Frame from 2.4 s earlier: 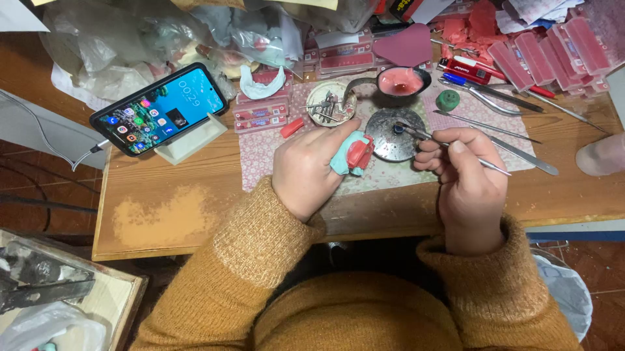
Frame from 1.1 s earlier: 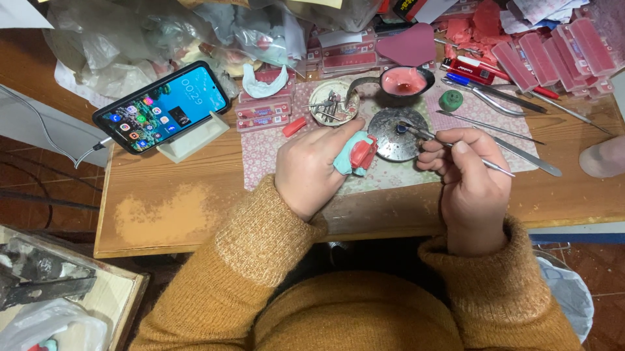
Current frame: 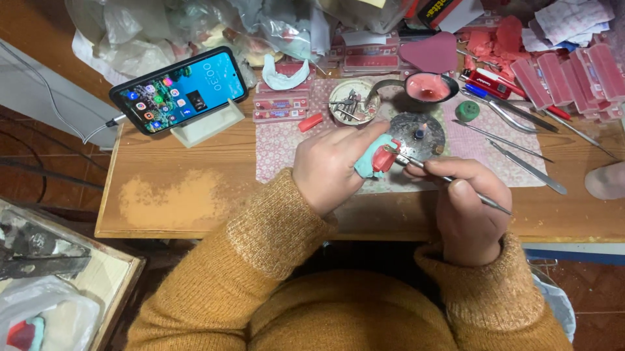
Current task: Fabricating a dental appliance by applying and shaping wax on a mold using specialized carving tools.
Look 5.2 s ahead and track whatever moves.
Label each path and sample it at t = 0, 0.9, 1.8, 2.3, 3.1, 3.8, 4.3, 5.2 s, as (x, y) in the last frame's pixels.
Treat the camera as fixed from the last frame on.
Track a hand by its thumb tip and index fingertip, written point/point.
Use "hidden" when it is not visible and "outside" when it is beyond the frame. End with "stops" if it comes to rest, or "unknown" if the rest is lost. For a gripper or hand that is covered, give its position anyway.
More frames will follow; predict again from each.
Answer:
metal wax carving tool: (448, 179) (441, 183) (447, 180) (452, 170) (483, 114) (458, 153) (447, 165) (448, 169)
right hand: (460, 185)/(432, 171) (453, 185)/(427, 177) (453, 184)/(429, 173) (467, 171)/(445, 163) (500, 108)/(474, 99) (478, 151)/(452, 150) (460, 167)/(438, 163) (463, 175)/(440, 159)

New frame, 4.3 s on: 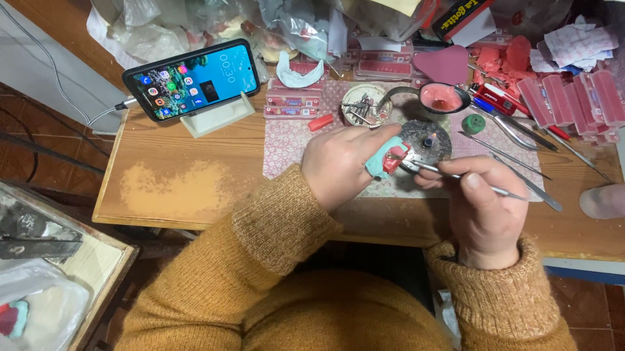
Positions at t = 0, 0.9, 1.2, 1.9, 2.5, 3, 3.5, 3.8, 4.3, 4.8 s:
metal wax carving tool: (457, 176) (459, 181) (455, 189) (451, 189) (464, 187) (461, 183) (456, 186) (454, 185) stops
right hand: (471, 179)/(447, 174) (473, 188)/(450, 170) (469, 195)/(444, 184) (459, 194)/(438, 185) (456, 182)/(438, 173) (455, 178)/(440, 170) (461, 191)/(444, 177) (461, 190)/(447, 174) (460, 189)/(445, 172) (457, 185)/(443, 168)

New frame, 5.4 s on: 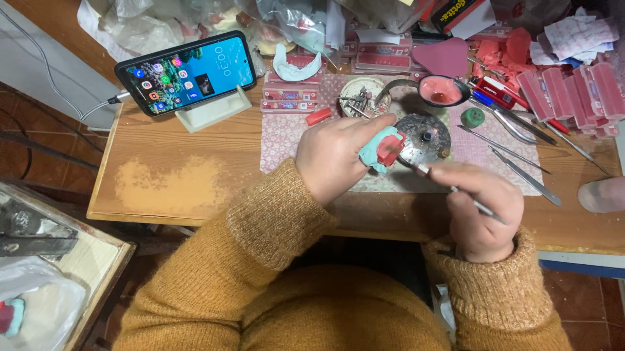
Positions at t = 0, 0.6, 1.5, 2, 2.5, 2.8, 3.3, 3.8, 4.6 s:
metal wax carving tool: (451, 187) (523, 137) (476, 155) (460, 151) (440, 154) (454, 160) (464, 156) (454, 160) (451, 162)
teal dental mold: (376, 149) (376, 147) (381, 142) (381, 163) (361, 170) (364, 174) (298, 144) (305, 138) (305, 138)
red wax dental appliance: (391, 148) (391, 150) (389, 142) (400, 156) (377, 167) (399, 171) (397, 174) (394, 179) (398, 173)
left hand: (386, 152)/(393, 116) (390, 144)/(394, 118) (392, 149)/(397, 120) (396, 212)/(392, 127) (380, 215)/(369, 141) (377, 221)/(371, 146) (296, 185)/(295, 126) (303, 129)/(278, 136) (384, 185)/(389, 178)
right hand: (452, 192)/(437, 176) (526, 135)/(519, 121) (409, 189)/(456, 168) (413, 161)/(443, 162) (388, 165)/(426, 169) (408, 165)/(441, 168) (410, 174)/(447, 177) (402, 176)/(435, 179) (405, 174)/(436, 174)

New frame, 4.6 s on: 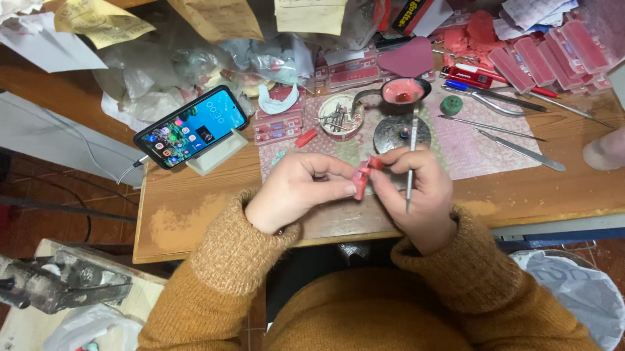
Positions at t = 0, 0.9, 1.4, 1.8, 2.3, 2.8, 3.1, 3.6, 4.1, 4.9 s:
metal wax carving tool: (412, 152) (456, 148) (452, 152) (449, 151) (453, 150) (455, 150) (455, 150) (454, 151) (453, 153) (440, 161)
red wax dental appliance: (364, 174) (353, 149) (348, 152) (343, 152) (350, 149) (349, 150) (348, 151) (348, 151) (347, 155) (347, 160)
left hand: (351, 188)/(359, 180) (341, 154)/(348, 149) (336, 161)/(344, 156) (332, 157)/(340, 156) (334, 155)/(343, 152) (331, 154)/(342, 150) (331, 152)/(342, 150) (331, 154)/(342, 153) (334, 156)/(342, 158) (334, 161)/(340, 164)
right hand: (374, 173)/(398, 167) (453, 143)/(437, 134) (454, 146)/(438, 144) (454, 146)/(437, 145) (455, 145)/(441, 139) (453, 145)/(438, 140) (454, 145)/(439, 140) (453, 147)/(438, 142) (452, 148)/(436, 144) (444, 162)/(422, 156)

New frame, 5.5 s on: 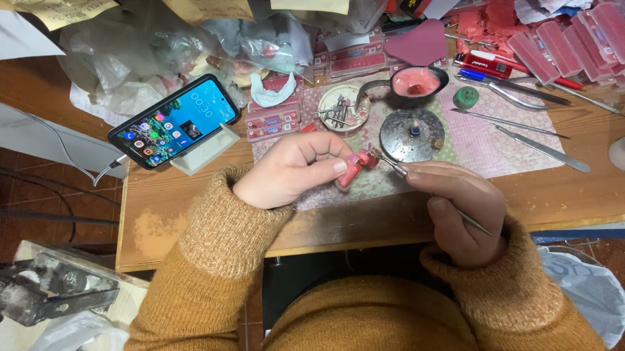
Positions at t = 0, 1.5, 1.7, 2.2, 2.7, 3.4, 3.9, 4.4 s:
metal wax carving tool: (430, 191) (437, 183) (457, 180) (460, 186) (457, 185) (433, 194) (467, 154) (474, 153)
red wax dental appliance: (356, 166) (359, 168) (360, 176) (359, 191) (358, 185) (355, 172) (355, 165) (359, 163)
left hand: (345, 166)/(352, 169) (345, 170)/(353, 173) (343, 176)/(354, 180) (346, 188)/(358, 193) (345, 183)/(355, 186) (343, 172)/(350, 176) (341, 167)/(348, 171) (344, 167)/(352, 167)
right hand: (434, 200)/(415, 177) (443, 188)/(424, 173) (464, 183)/(449, 179) (457, 194)/(444, 190) (449, 191)/(439, 183) (437, 195)/(419, 183) (469, 147)/(453, 142) (474, 147)/(458, 140)

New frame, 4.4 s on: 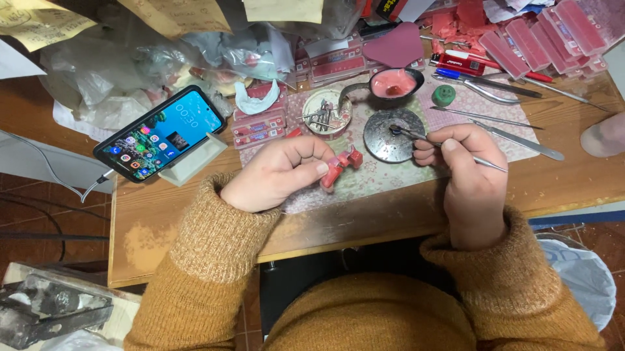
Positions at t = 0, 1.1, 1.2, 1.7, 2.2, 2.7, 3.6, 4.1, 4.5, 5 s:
metal wax carving tool: (449, 148) (429, 160) (415, 172) (412, 183) (415, 185) (419, 184) (407, 191) (409, 189) (408, 190) (404, 191)
right hand: (450, 142)/(434, 137) (442, 158)/(427, 159) (429, 174)/(408, 166) (416, 185)/(402, 173) (421, 186)/(406, 176) (426, 184)/(410, 176) (413, 198)/(398, 181) (412, 192)/(399, 176) (414, 195)/(398, 177) (410, 197)/(397, 180)

